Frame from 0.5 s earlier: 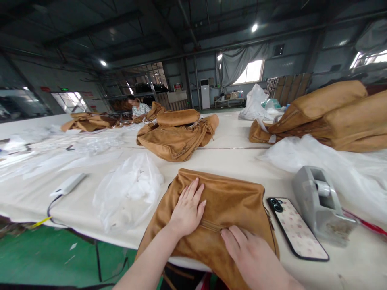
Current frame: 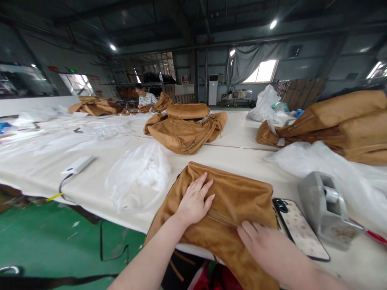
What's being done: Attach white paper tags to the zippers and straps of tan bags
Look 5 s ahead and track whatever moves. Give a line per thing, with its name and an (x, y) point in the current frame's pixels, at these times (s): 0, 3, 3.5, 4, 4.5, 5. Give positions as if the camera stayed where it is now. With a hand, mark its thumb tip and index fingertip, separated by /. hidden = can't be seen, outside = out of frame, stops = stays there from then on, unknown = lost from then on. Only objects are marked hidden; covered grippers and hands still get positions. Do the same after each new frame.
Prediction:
tan suede shoulder bag: (218, 216) (223, 197) stops
long white paper sleeve: hidden hidden hidden outside (130, 288) outside
right hand: (256, 239)/(244, 239) (378, 200)/(381, 202) outside outside (174, 246)/(176, 241) (173, 264)/(178, 278)

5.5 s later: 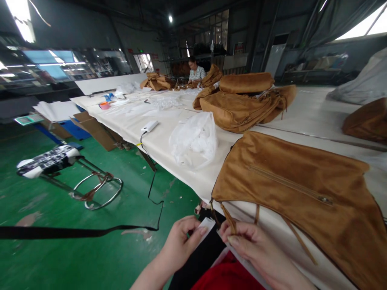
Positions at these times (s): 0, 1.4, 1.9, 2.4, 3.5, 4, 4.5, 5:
long white paper sleeve: (204, 228) hidden (222, 241) (215, 242) (225, 252) stops
right hand: (229, 237)/(225, 240) outside unknown

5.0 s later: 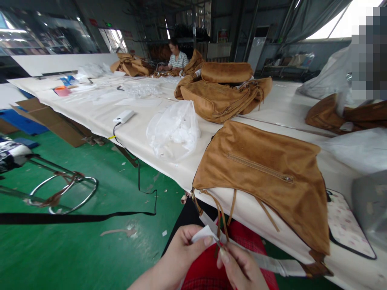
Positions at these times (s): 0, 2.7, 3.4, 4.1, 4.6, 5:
long white paper sleeve: (205, 235) (168, 221) (172, 233) (175, 247) (174, 236) (178, 223)
left hand: (214, 240)/(214, 250) (170, 221)/(167, 231) (171, 233)/(171, 242) (176, 248)/(174, 254) (176, 240)/(175, 246) unknown

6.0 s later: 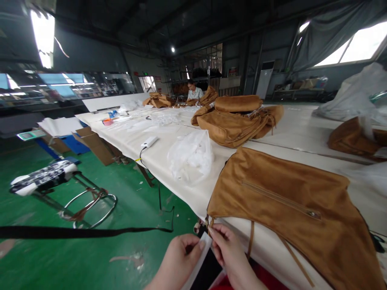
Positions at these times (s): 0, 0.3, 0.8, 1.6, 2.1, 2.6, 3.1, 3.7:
long white paper sleeve: (203, 248) (208, 238) (206, 235) (208, 238) (208, 237) (208, 236) (208, 221) (209, 221)
left hand: (205, 242)/(204, 259) (207, 234)/(210, 247) (203, 231)/(203, 242) (209, 226)/(209, 237) (209, 222)/(210, 227) (210, 218)/(206, 217) (208, 220)/(205, 215) (204, 236)/(210, 223)
right hand: (210, 227)/(207, 231) (219, 223)/(217, 232) (219, 226)/(213, 234) (220, 226)/(213, 222) (217, 221)/(213, 232) (215, 220)/(211, 226) (211, 218)/(208, 226) (211, 216)/(210, 231)

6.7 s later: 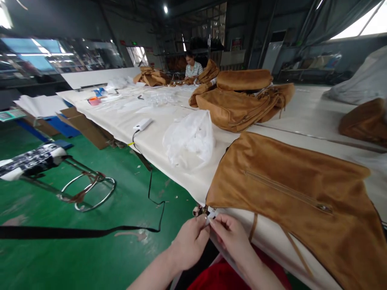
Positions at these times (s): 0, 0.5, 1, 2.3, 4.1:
long white paper sleeve: (210, 217) (203, 229) (208, 235) (207, 232) hidden
right hand: (209, 218)/(215, 232) (212, 226)/(210, 234) (211, 225)/(214, 236) (210, 227)/(209, 239) outside

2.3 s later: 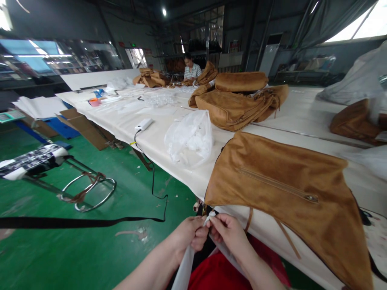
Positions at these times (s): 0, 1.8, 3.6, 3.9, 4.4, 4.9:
long white paper sleeve: hidden hidden (218, 247) (226, 210) (246, 199) (202, 222)
left hand: (212, 218)/(208, 226) (339, 250)/(347, 232) (211, 250)/(220, 247) (223, 209)/(226, 215) (240, 195)/(245, 201) (248, 262)/(238, 263)
right hand: (210, 216)/(210, 227) outside (230, 245)/(221, 251) (268, 215)/(262, 204) (279, 213)/(268, 202) (280, 208)/(274, 205)

